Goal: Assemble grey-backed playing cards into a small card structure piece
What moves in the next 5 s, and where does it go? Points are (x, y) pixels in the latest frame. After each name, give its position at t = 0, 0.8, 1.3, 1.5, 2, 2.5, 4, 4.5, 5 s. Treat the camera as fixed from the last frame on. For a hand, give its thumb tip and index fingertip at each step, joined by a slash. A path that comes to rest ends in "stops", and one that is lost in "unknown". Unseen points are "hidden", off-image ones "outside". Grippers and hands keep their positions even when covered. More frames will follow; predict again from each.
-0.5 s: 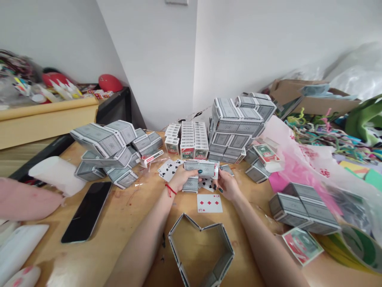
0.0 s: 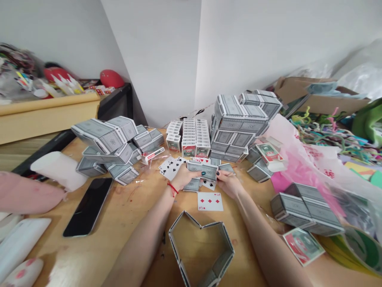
folded grey-backed card piece: (202, 171) (203, 171) (204, 173) (204, 172) (203, 174) (203, 170) (203, 171) (203, 171) (188, 157)
left hand: (205, 174)/(204, 165) (206, 173)/(205, 167) (207, 176)/(207, 168) (207, 175)/(207, 167) (207, 177)/(207, 170) (205, 173)/(205, 166) (204, 174)/(206, 169) (202, 171)/(204, 165) (185, 157)/(188, 149)
right hand: (216, 174)/(215, 176) (212, 169)/(215, 175) (211, 174)/(213, 178) (212, 172)/(213, 178) (213, 172)/(213, 178) (214, 172)/(211, 171) (211, 174)/(214, 184) (221, 167)/(220, 177) (206, 179)/(203, 171)

